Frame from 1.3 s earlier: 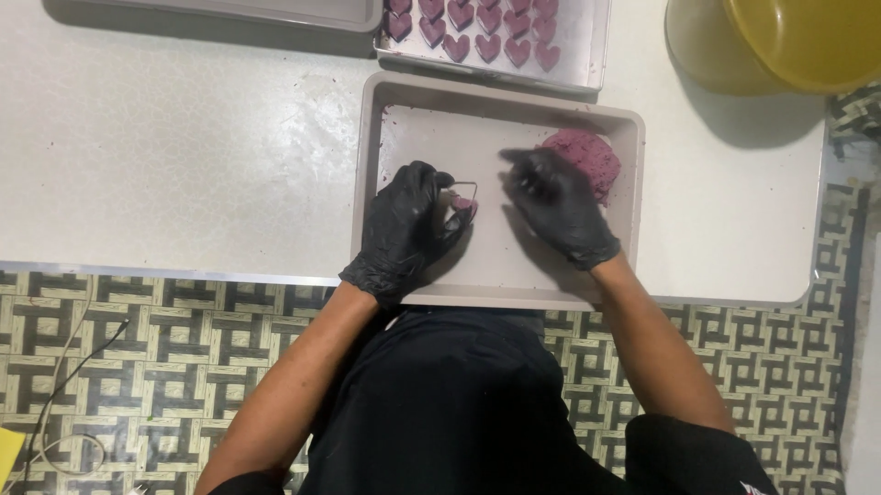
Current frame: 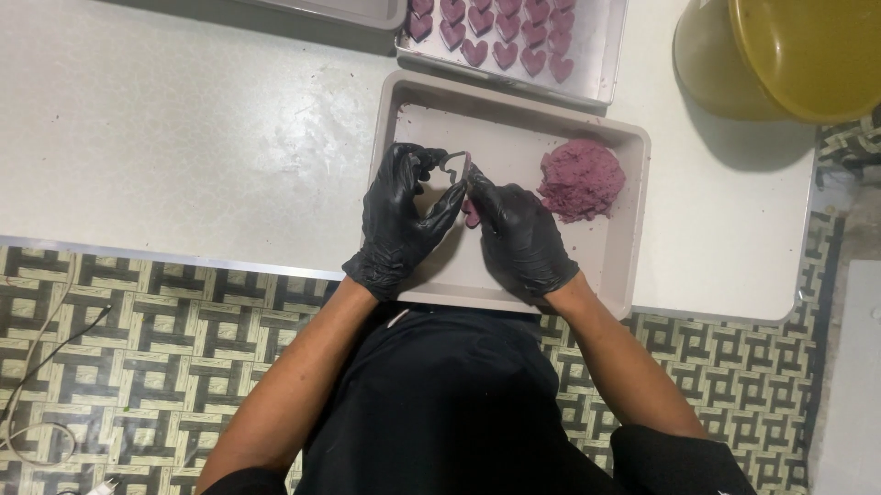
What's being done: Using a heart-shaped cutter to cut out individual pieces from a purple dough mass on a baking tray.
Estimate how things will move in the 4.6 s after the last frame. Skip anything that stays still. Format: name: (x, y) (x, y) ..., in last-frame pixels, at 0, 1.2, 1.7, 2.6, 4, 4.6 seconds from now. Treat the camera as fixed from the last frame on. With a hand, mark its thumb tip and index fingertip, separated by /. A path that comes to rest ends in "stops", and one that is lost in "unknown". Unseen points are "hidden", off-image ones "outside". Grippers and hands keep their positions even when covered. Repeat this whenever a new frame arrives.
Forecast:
metal heart-shaped cutter: (456, 168) (456, 168) (459, 169) (466, 178) (477, 193) (480, 197)
purple dough heart: (471, 213) (471, 229) (486, 232) outside outside outside
left hand: (467, 177)/(445, 155) (464, 181)/(444, 156) (464, 181)/(446, 157) (474, 185)/(458, 162) (480, 204)/(471, 170) (480, 209)/(473, 175)
right hand: (474, 217)/(462, 190) (488, 241)/(469, 219) (485, 230)/(477, 215) outside (610, 130)/(604, 107) (559, 169)/(559, 141)

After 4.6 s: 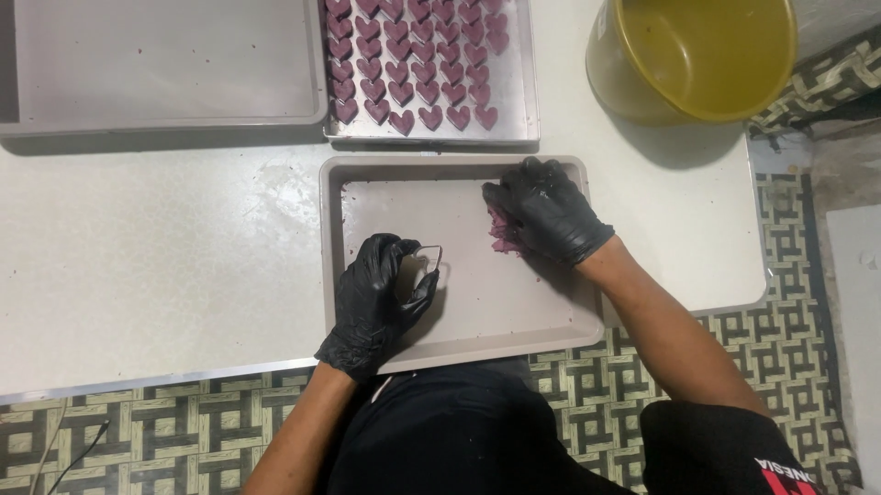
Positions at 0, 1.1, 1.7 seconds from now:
right hand: (495, 219)/(490, 193) (517, 223)/(513, 212) (548, 218)/(539, 215)

